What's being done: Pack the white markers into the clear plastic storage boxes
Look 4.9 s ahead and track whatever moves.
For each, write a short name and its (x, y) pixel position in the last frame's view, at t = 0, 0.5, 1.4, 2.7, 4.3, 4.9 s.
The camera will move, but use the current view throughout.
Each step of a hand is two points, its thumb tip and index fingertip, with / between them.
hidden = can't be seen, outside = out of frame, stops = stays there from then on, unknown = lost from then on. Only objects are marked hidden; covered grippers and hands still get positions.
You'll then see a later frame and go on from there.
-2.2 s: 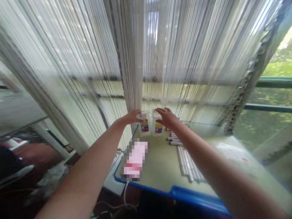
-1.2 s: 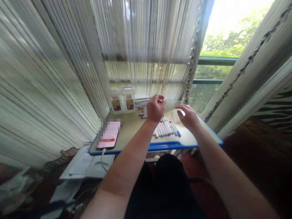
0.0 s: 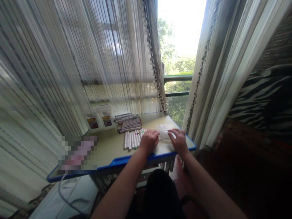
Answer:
left hand: (158, 137)/(159, 136) (161, 140)/(159, 143) (158, 134)/(156, 132) (147, 125)/(148, 133) (145, 122)/(146, 121) (147, 128)/(147, 130)
right hand: (169, 133)/(168, 131) (169, 130)/(169, 125) (174, 128)/(173, 126) (170, 130)/(167, 129) (171, 134)/(169, 134) (151, 139)/(151, 135)

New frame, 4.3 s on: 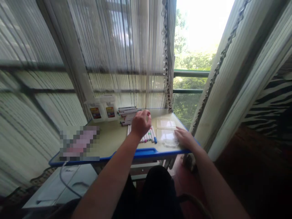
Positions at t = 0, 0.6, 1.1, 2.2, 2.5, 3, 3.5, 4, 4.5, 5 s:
white marker with blue cap: (154, 135) (154, 135) (154, 136) (156, 136) (158, 133) (172, 127) (168, 120) (156, 123) (156, 123) (169, 128)
left hand: (150, 117)/(151, 116) (151, 124)/(151, 126) (151, 128)/(153, 130) (150, 125)/(155, 126) (157, 119)/(159, 119) (164, 130)/(167, 128) (167, 131)/(166, 130) (169, 130)/(166, 128) (168, 132)/(166, 129) (167, 127)/(165, 128)
right hand: (176, 132)/(173, 132) (155, 135)/(155, 131) (153, 140)/(154, 138) (155, 138)/(156, 139) (162, 139)/(160, 136) (179, 123)/(180, 121) (178, 125)/(179, 120) (171, 129)/(170, 125) (169, 131)/(167, 129) (179, 129)/(177, 127)

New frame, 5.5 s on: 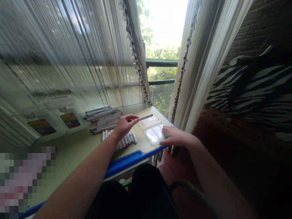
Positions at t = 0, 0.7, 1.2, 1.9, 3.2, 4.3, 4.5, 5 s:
clear hinged plastic case with handle: (153, 130) (154, 125) (156, 126) (158, 126) (153, 132) (157, 144) stops
white marker with blue cap: (143, 118) (141, 116) (141, 116) (140, 117) (141, 119) (152, 124) (149, 122) (148, 123)
left hand: (141, 119)/(139, 119) (139, 118)/(137, 118) (139, 118)/(137, 117) (138, 118)/(136, 119) (140, 120)/(138, 120) (146, 124)/(147, 124) (145, 125)/(145, 122) (140, 127)/(141, 126)
right hand: (160, 145)/(161, 133) (159, 136)/(161, 129) (163, 138)/(161, 125) (170, 139)/(165, 138) (164, 134)/(160, 128) (161, 124)/(158, 122) (160, 121)/(158, 120) (157, 122)/(155, 122)

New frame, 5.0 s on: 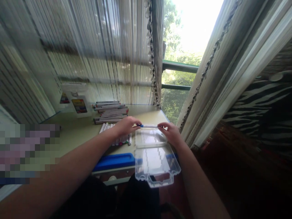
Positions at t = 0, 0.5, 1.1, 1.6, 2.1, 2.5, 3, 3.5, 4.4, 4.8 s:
white marker with red band: hidden hidden hidden hidden (131, 137) (131, 137) (132, 134) (131, 134) (134, 130) (138, 119)
left hand: (140, 128)/(141, 127) (142, 129)/(142, 128) (141, 129)/(143, 129) (143, 130)/(142, 131) (134, 127)/(135, 123) (131, 141)/(131, 137) (131, 143)/(134, 139) (132, 143)/(132, 139) (131, 137)/(131, 134) (130, 129)/(134, 125)
right hand: (159, 128)/(157, 127) (162, 129)/(157, 129) (161, 129)/(156, 129) (161, 130)/(156, 130) (159, 130)/(156, 129) (157, 131)/(154, 131) (156, 132)/(154, 132) (156, 132)/(154, 132) (156, 132)/(154, 133) (158, 130)/(155, 128)

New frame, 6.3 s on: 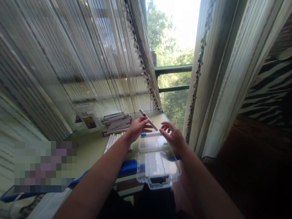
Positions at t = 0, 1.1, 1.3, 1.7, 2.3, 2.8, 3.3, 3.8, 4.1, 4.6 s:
white marker with red band: (149, 120) (155, 128) (153, 132) (153, 135) (153, 135) (153, 136) (150, 138) (152, 137) stops
white marker with green band: hidden (131, 144) (131, 144) (131, 144) (131, 144) (131, 144) (131, 144) (131, 144) (129, 141) (134, 127)
left hand: (151, 120)/(149, 121) (147, 129)/(146, 125) (146, 133)/(146, 131) (146, 134)/(146, 132) (144, 137)/(145, 137) (144, 136)/(145, 137) (129, 130)/(133, 129) (124, 124)/(127, 123) (124, 126)/(128, 126) (133, 131)/(136, 129)
right hand: (162, 129)/(161, 125) (164, 130)/(163, 129) (163, 132)/(161, 132) (162, 134)/(160, 134) (161, 134)/(159, 134) (161, 134)/(159, 135) (157, 135)/(155, 137) (130, 149)/(130, 146) (130, 149)/(130, 143) (134, 124)/(134, 123)

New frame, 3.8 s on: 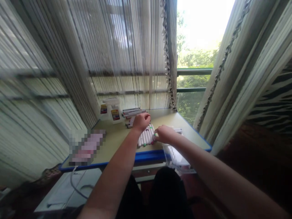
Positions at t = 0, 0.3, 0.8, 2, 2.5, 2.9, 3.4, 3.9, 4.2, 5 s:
white marker with green band: (154, 133) (153, 133) (160, 121) (164, 124) (169, 123) (172, 127) (172, 130) (172, 132) stops
left hand: (149, 118)/(151, 117) (149, 120)/(151, 120) (159, 125)/(160, 123) (170, 127)/(171, 125) (166, 124)/(164, 118) (166, 129)/(164, 128) (167, 132)/(165, 132) (167, 133)/(165, 132) (167, 134)/(165, 132) (167, 134)/(165, 135)
right hand: (156, 139)/(154, 138) (155, 139)/(153, 135) (164, 118)/(162, 118) (176, 128)/(175, 126) (184, 127)/(183, 126) (182, 127)/(182, 127) (182, 129)/(180, 130) stops

